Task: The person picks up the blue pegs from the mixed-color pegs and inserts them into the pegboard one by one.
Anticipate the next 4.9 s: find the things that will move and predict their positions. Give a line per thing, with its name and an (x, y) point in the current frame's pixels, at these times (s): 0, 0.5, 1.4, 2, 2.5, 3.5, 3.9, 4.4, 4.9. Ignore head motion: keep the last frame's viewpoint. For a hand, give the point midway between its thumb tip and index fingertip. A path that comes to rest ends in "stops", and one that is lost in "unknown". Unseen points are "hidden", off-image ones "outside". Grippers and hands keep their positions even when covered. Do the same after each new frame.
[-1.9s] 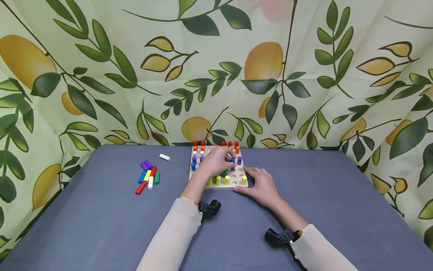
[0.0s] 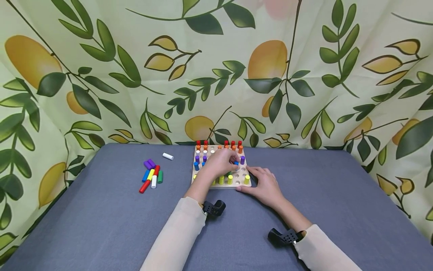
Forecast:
blue peg: (145, 175) (145, 175) (145, 175) (145, 175) (143, 175) (151, 166) (169, 162) (200, 157) (226, 155)
left hand: (242, 166) (234, 159) (159, 157) (145, 170) (144, 176) (151, 169) (172, 164) (205, 159) (231, 157)

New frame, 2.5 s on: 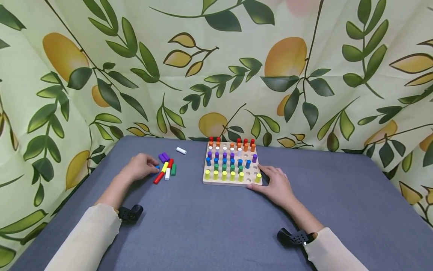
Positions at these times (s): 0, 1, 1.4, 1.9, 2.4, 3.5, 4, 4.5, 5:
blue peg: (158, 167) (165, 160) (183, 156) (213, 153) (238, 152) (256, 161) stops
left hand: (159, 169) (166, 162) (186, 158) (217, 155) (243, 155) (261, 163) (260, 162) (260, 165) (260, 166)

